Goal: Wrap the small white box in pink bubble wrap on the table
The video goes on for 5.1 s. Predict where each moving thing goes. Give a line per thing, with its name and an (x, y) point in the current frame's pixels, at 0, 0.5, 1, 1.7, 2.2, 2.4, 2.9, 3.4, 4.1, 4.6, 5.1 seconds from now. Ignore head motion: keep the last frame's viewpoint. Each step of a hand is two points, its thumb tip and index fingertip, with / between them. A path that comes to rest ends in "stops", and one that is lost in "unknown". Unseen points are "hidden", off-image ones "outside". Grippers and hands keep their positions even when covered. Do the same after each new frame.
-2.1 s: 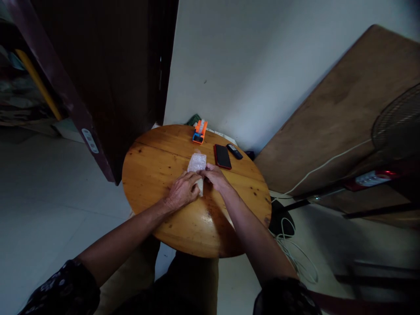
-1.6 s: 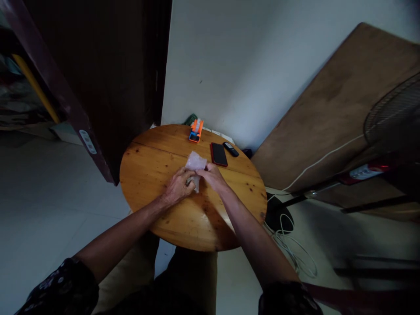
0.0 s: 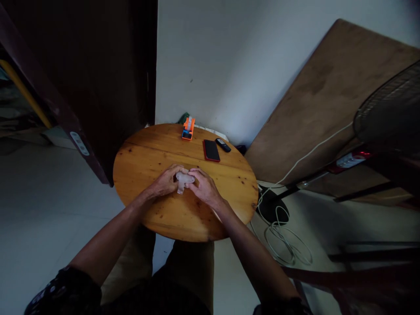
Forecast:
left hand: (186, 184)/(187, 175) (188, 182)/(190, 173) (189, 182)/(190, 169) (189, 179)/(189, 171) (188, 173)/(187, 172) (186, 172)/(187, 172) (185, 171)/(186, 173) stops
right hand: (187, 184)/(185, 175) (191, 175)/(187, 176) (192, 168)/(190, 167) (191, 167)/(189, 170) (189, 169)/(187, 171) (189, 168)/(187, 171) (190, 168)/(186, 169) (190, 167)/(187, 169) (190, 172)/(184, 171) (189, 176)/(184, 174) (186, 178)/(181, 176)

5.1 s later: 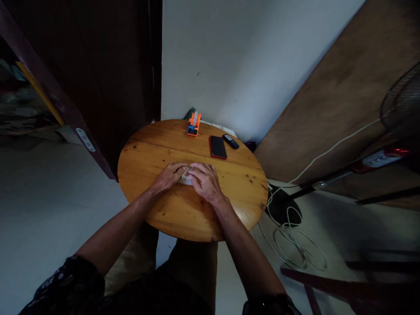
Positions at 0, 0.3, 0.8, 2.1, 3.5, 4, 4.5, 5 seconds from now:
left hand: (186, 168)/(191, 169) (186, 166)/(187, 172) (185, 165)/(186, 162) (179, 165)/(179, 162) (177, 165)/(178, 162) (183, 169)/(183, 164) (185, 176)/(188, 163) (194, 179)/(186, 158)
right hand: (190, 175)/(185, 173) (189, 176)/(185, 173) (201, 167)/(198, 166) (193, 182)/(193, 160) (199, 172)/(198, 171) (192, 176)/(192, 173) (193, 169)/(192, 173) (195, 155)/(194, 159)

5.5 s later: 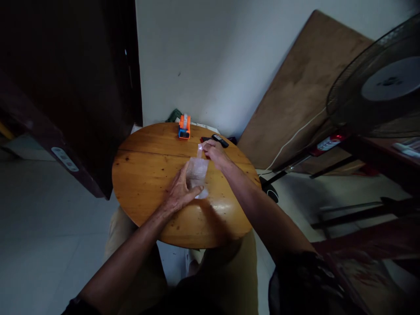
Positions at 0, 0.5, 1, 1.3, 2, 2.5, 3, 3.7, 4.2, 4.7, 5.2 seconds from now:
pink bubble wrap sheet: (197, 177) (195, 179) (199, 177) (200, 178) (195, 173) (194, 174) (194, 178) (191, 183) (191, 185) (191, 186) (194, 185)
small white box with red logo: (198, 185) (199, 185) (201, 185) (201, 185) (201, 185) (201, 185) (201, 185) (201, 185) (198, 182) (235, 180) (238, 178)
left hand: (201, 187)/(190, 162) (193, 183)/(192, 166) unknown
right hand: (201, 146)/(201, 149) (200, 155)/(201, 159) (210, 170)/(210, 174) (210, 173)/(208, 177) (211, 168)/(210, 161) (210, 170)/(209, 162) (210, 170)/(209, 163) (213, 167)/(211, 161) (196, 185)/(192, 171) (235, 179)/(235, 173) (208, 179)/(200, 171)

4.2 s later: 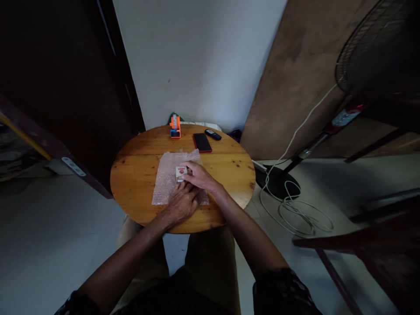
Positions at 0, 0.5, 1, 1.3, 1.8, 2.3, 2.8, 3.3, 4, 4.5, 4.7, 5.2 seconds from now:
pink bubble wrap sheet: (178, 178) (180, 178) (183, 178) (183, 179) (182, 177) (181, 178) (180, 179) (180, 179) (180, 177) (179, 167) stops
small white box with red logo: (181, 173) (223, 168) (225, 166) (225, 166) (225, 166) (217, 161) (180, 172) stops
left hand: (196, 198)/(203, 186) (195, 198)/(202, 189) (183, 180)/(190, 169) (179, 176)/(175, 166) (174, 172)/(172, 164) (167, 171)/(169, 167) (168, 170)/(169, 167) (166, 170)/(167, 165) (172, 202)/(172, 204) (168, 168)/(169, 169) (169, 165)/(170, 164) (180, 169)/(174, 169)
right hand: (183, 177)/(179, 165) (225, 169)/(225, 162) (197, 171)/(190, 165) (192, 168)/(191, 163) (200, 163)/(197, 156) (213, 167)/(215, 155) (182, 181)/(178, 163) (184, 179)/(179, 163) (186, 171)/(183, 160) (190, 168)/(185, 158) (187, 169)/(186, 161) (188, 167)/(188, 163)

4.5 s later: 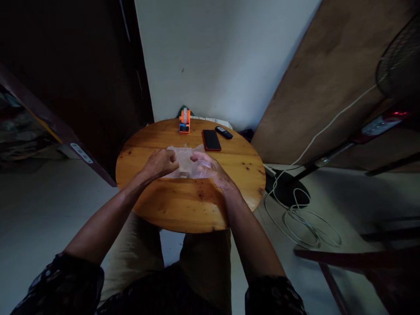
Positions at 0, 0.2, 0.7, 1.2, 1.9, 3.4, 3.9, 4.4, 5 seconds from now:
left hand: (173, 164)/(174, 165) (174, 161)/(175, 160) (185, 165)/(179, 165) (183, 167)/(181, 166) (181, 163)/(181, 162) (186, 171)/(183, 175) (187, 172)/(186, 173) (188, 172)/(188, 174) (188, 172)/(191, 169)
right hand: (196, 166)/(192, 155) (193, 166)/(193, 158) (194, 165)/(194, 160) (196, 165)/(196, 161) (184, 177)/(180, 173) (203, 171)/(202, 159) (200, 169)/(205, 159) (196, 166)/(197, 160) (192, 167)/(191, 159)

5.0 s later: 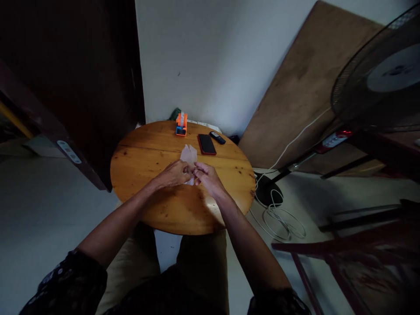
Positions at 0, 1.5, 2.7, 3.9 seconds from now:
pink bubble wrap sheet: (189, 163) (188, 166) (185, 174) (187, 172)
right hand: (193, 171)/(190, 162) (195, 163)/(191, 155) (190, 177)/(185, 174) (190, 165)/(190, 167)

